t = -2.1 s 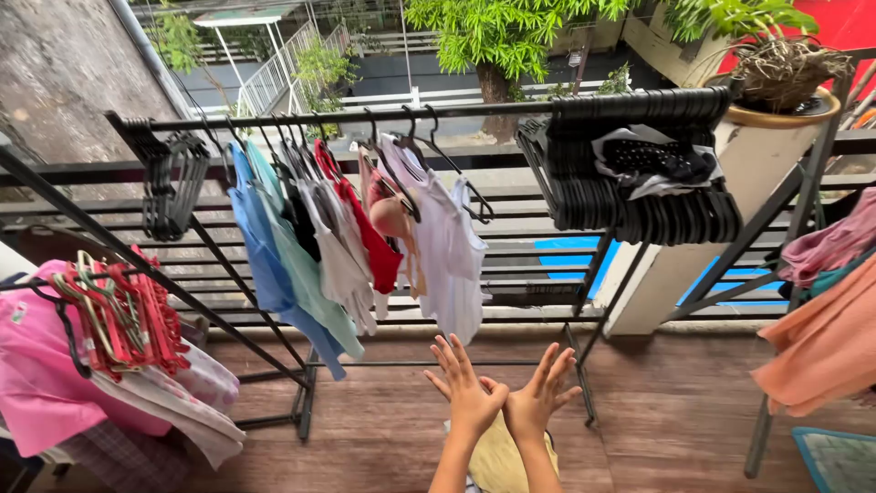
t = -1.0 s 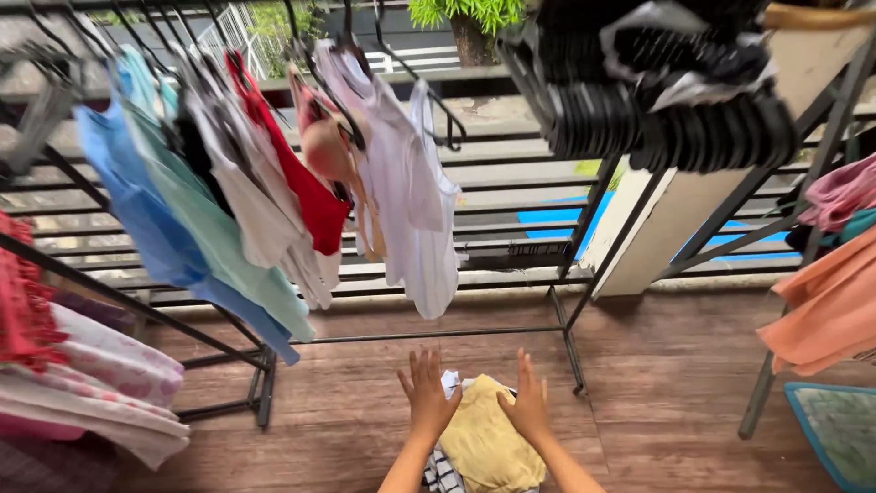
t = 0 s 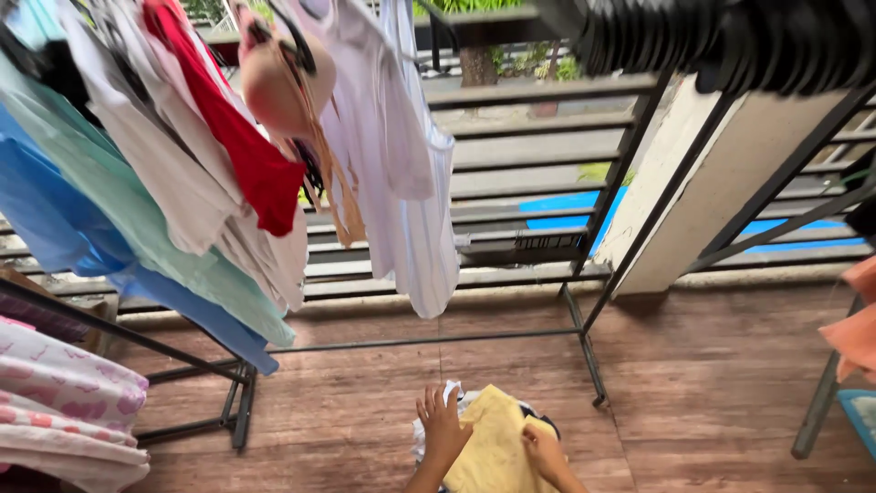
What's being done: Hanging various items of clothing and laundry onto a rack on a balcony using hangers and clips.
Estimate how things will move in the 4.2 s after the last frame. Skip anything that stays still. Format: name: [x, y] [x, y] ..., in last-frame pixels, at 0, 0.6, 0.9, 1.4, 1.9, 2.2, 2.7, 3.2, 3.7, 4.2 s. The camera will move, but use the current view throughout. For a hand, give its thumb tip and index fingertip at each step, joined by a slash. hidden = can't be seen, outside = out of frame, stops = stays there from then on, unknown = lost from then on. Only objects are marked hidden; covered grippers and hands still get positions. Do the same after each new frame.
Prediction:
yellow printed T-shirt: [493, 445] [469, 382] [419, 492] [353, 486] outside [635, 431] outside [605, 363] [573, 429] [530, 399]
left hand: [472, 425]/[455, 386] [487, 399]/[480, 387] [414, 380]/[436, 365] [369, 339]/[387, 343] [316, 295]/[310, 288] [331, 282]/[342, 280] [342, 302]/[329, 278] [338, 337]/[308, 328] [296, 339]/[310, 333] [278, 310]/[270, 306]
right hand: [521, 435]/[522, 433] [501, 350]/[498, 346] [489, 330]/[485, 309] [512, 292]/[494, 277] [586, 256]/[610, 242] [658, 163]/[651, 188] [696, 235]/[691, 209] [628, 227]/[638, 212] [662, 195]/[644, 197] [634, 168]/[615, 159]

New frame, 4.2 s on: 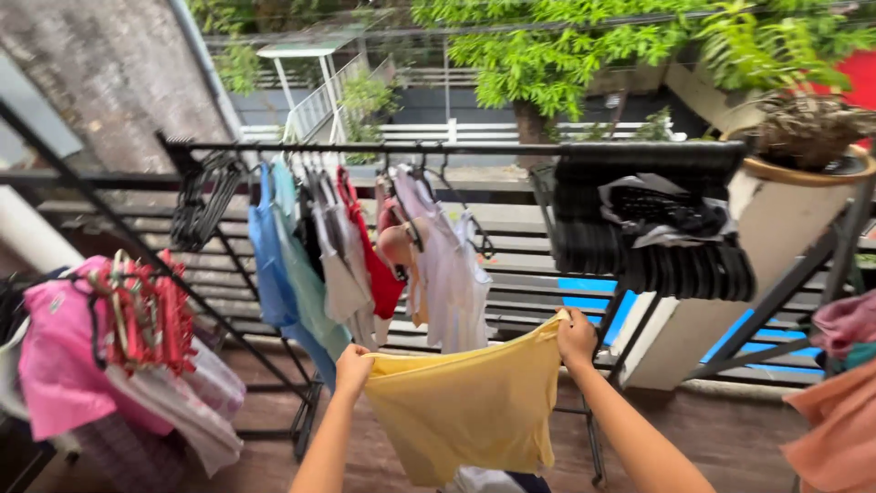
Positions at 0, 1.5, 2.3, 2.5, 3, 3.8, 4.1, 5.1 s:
yellow printed T-shirt: [465, 408] [266, 375] [218, 334] [214, 339] [264, 350] [389, 392] [425, 395] [431, 410]
thin black plastic hanger: hidden hidden [207, 199] [215, 198] [259, 256] [384, 334] [415, 342] [433, 334]
left hand: [370, 355]/[365, 352] [199, 306]/[206, 312] [124, 312]/[136, 310] [131, 315]/[144, 313] [222, 303]/[228, 311] [301, 323]/[301, 325] [356, 317]/[359, 318] [365, 344]/[367, 341]
right hand: [566, 315]/[561, 307] [232, 296]/[237, 288] [194, 221]/[201, 225] [207, 221]/[212, 225] [256, 278]/[255, 276] [463, 338]/[466, 354] [485, 353]/[493, 368] [530, 371]/[540, 363]

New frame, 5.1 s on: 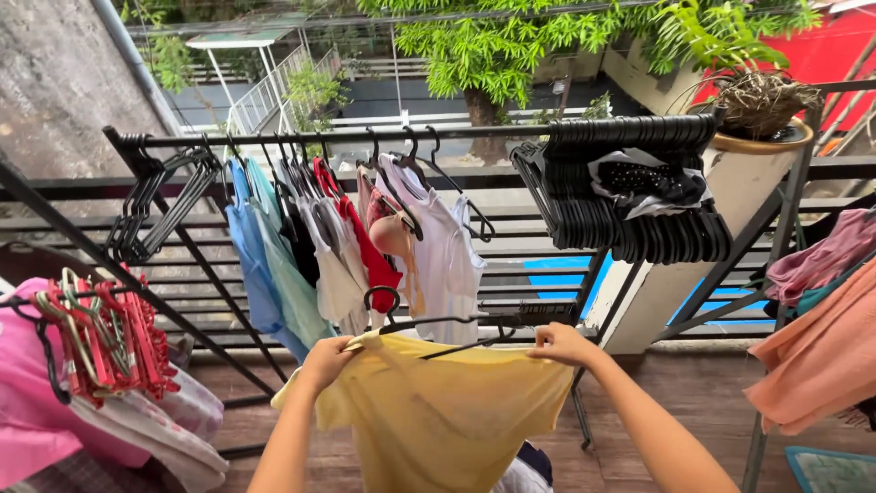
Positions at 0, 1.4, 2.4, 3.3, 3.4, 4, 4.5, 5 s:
yellow printed T-shirt: [438, 408] [448, 390] [448, 380] [453, 386] [453, 386] [448, 394] [449, 393] [450, 402]
thin black plastic hanger: [431, 329] [452, 336] [456, 318] [457, 323] [457, 324] [453, 324] [454, 320] [442, 323]
left hand: [360, 349]/[361, 345] [402, 344]/[396, 339] [380, 338]/[381, 329] [399, 331]/[403, 321] [406, 334]/[409, 326] [397, 338]/[382, 343] [392, 328]/[382, 334] [366, 326]/[343, 303]
right hand: [533, 355]/[540, 346] [520, 301]/[516, 295] [512, 321]/[518, 321] [506, 321]/[524, 324] [501, 321]/[513, 322] [498, 328]/[522, 322] [514, 314]/[512, 309] [508, 334]/[517, 335]

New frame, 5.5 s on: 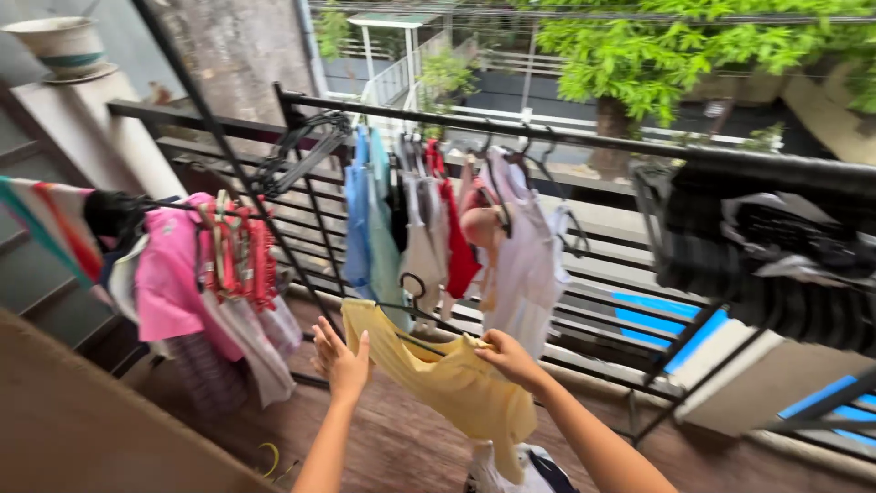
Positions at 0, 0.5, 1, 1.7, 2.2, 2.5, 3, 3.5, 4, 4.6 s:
yellow printed T-shirt: [452, 383] [361, 354] [348, 314] [360, 252] [355, 268] [351, 255] stops
thin black plastic hanger: [415, 316] [340, 261] [328, 202] [338, 132] stops
left hand: [368, 334]/[318, 318] [322, 285]/[276, 276] [312, 247]/[273, 232] [311, 213]/[279, 197] [314, 210]/[285, 195] [334, 218]/[287, 193] [374, 302]/[341, 260] [425, 336]/[400, 286] [533, 394]/[513, 335] [608, 454]/[580, 383]
right hand: [475, 352]/[480, 350] [375, 305]/[378, 304] [336, 240]/[341, 241] [339, 165]/[342, 167] [344, 178]/[349, 179] [331, 218]/[343, 187] [376, 296]/[421, 266] [427, 334]/[481, 307] [534, 390]/[604, 369] [603, 449]/[690, 427]

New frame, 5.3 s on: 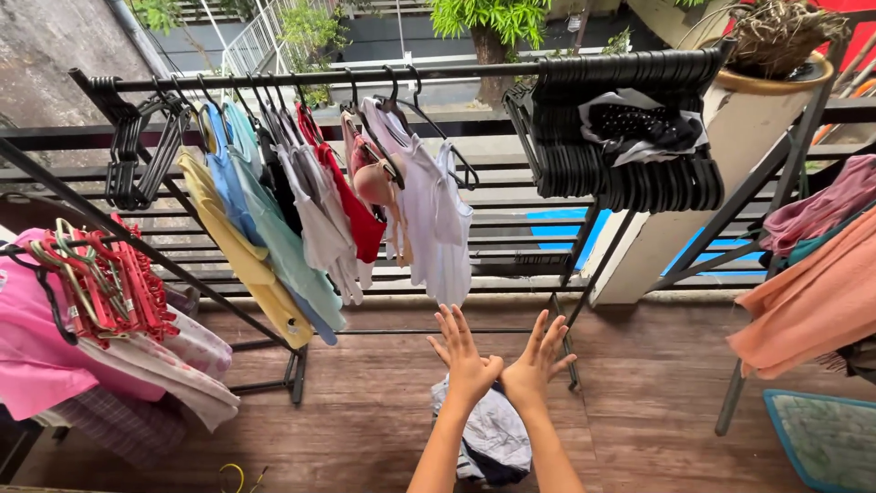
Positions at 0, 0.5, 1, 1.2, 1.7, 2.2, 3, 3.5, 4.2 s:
white T-shirt with navy sleeves: [490, 435] [490, 435] [490, 435] [480, 430] [477, 426] [464, 429] [432, 335] [448, 344] [456, 340]
left hand: [496, 355]/[451, 306] [485, 368]/[457, 325] [479, 401]/[464, 371] [480, 401]/[469, 373] [478, 395]/[470, 370] [480, 419]/[470, 389] [418, 313]/[417, 297] [408, 312]/[407, 296] [398, 298]/[393, 298]
right hand: [490, 356]/[550, 311] [479, 369]/[515, 327] [501, 406]/[518, 376] [510, 422]/[508, 408] [506, 418]/[510, 422] [474, 383]/[480, 382] [461, 288]/[466, 289] [480, 289]/[479, 276] [468, 275]/[474, 272]

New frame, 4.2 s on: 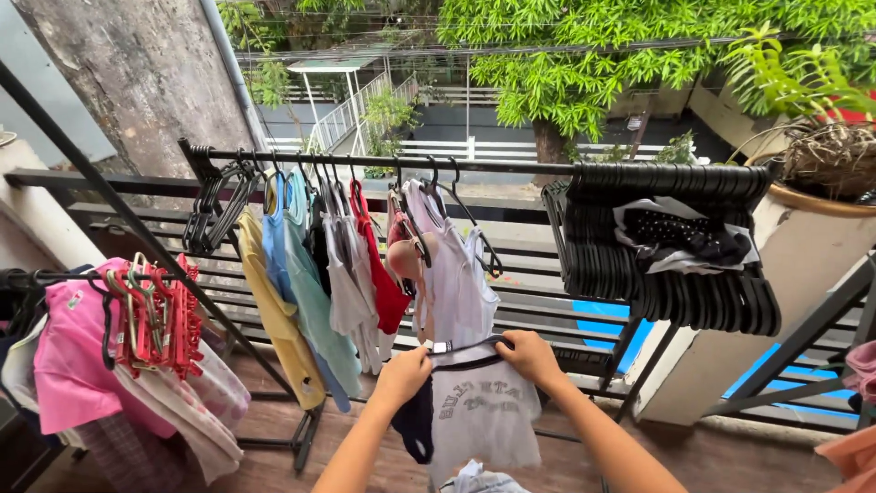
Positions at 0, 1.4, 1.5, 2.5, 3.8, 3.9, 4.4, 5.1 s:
white T-shirt with navy sleeves: [472, 408] [402, 424] [422, 430] [436, 415] [426, 402] [429, 394] [451, 413] [470, 409]
thick black plastic hanger: hidden [557, 221] [562, 224] [495, 382] [396, 338] [393, 337] [423, 351] [506, 353]
left hand: [427, 358]/[424, 357] [389, 347]/[385, 353] [394, 347]/[392, 350] [445, 347]/[411, 333] [377, 347]/[364, 348] [375, 345]/[364, 348] [402, 358]/[395, 354] [393, 368]/[385, 358]
right hand: [496, 347]/[503, 345] [564, 258]/[567, 231] [564, 269]/[569, 240] [501, 387]/[520, 411] [505, 393]/[500, 359] [503, 390]/[500, 355] [501, 393]/[505, 356] [532, 371]/[531, 367]

